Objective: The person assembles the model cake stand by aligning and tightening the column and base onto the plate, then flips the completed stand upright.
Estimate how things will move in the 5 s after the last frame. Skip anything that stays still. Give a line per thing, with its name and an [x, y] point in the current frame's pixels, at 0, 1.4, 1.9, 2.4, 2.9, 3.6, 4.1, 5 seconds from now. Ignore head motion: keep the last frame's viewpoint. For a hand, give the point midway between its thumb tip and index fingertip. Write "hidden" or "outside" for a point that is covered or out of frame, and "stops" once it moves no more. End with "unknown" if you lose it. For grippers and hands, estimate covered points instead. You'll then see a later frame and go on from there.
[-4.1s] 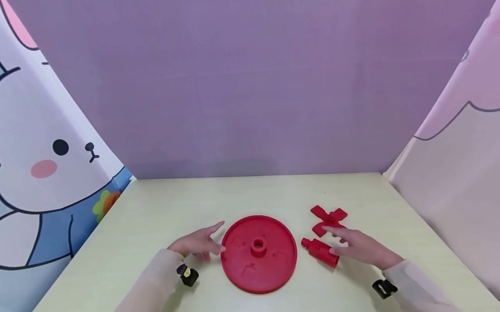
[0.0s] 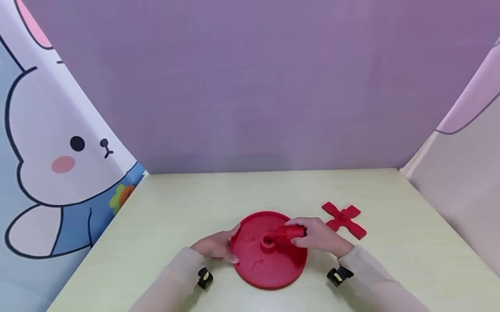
red cylindrical column: [287, 234] [271, 232] [269, 233] stops
right hand: [288, 235] [264, 226] stops

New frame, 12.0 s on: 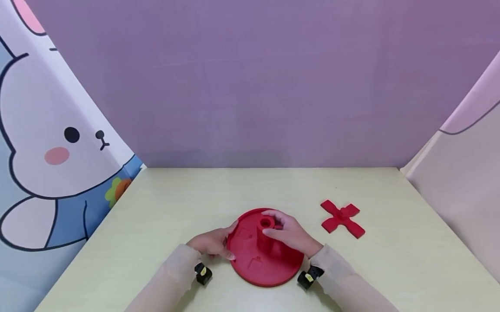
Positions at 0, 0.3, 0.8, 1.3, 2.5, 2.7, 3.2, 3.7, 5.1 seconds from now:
right hand: [260, 224] [260, 224] [264, 225] [280, 222] [337, 222] [344, 225] [351, 226] [352, 228] [350, 219]

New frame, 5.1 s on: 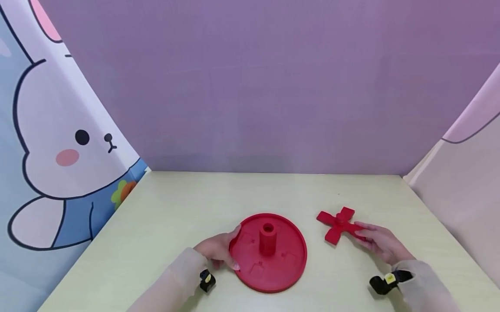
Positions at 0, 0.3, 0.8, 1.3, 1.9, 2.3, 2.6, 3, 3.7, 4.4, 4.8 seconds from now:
red cross-shaped base: [340, 224] [338, 222] [333, 213] [317, 209] [301, 207] [286, 207] [278, 210] [272, 212] [267, 214] [267, 218] [269, 218]
right hand: [352, 228] [351, 225] [348, 216] [334, 212] [316, 210] [301, 210] [293, 214] [289, 217] [284, 222] [283, 232] [282, 234]

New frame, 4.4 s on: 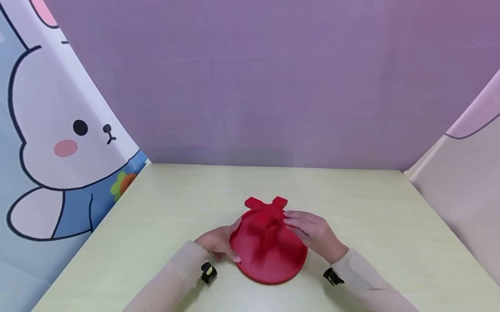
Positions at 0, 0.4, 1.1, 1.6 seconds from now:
right hand: [285, 227] [284, 229] [283, 234] [285, 205]

